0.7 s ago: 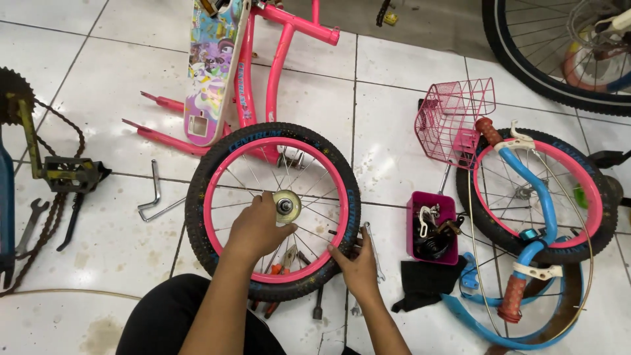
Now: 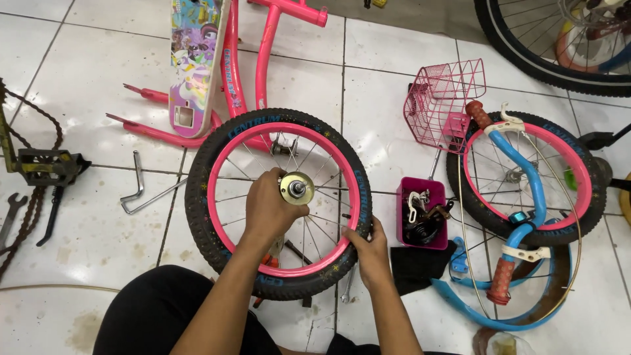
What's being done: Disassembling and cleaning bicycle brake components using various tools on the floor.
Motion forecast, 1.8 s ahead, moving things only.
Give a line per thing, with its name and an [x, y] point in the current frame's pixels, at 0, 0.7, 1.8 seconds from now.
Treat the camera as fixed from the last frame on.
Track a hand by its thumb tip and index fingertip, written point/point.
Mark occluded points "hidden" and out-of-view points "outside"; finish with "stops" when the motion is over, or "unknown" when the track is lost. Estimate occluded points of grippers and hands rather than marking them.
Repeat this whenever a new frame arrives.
pink-rimmed bicycle wheel with brass hub: [280, 203] [309, 191] [313, 201]
left hand: [309, 211]/[285, 180] [322, 220]/[309, 183] [327, 220]/[316, 190]
right hand: [341, 229]/[363, 214] [355, 236]/[375, 219] [355, 237]/[375, 229]

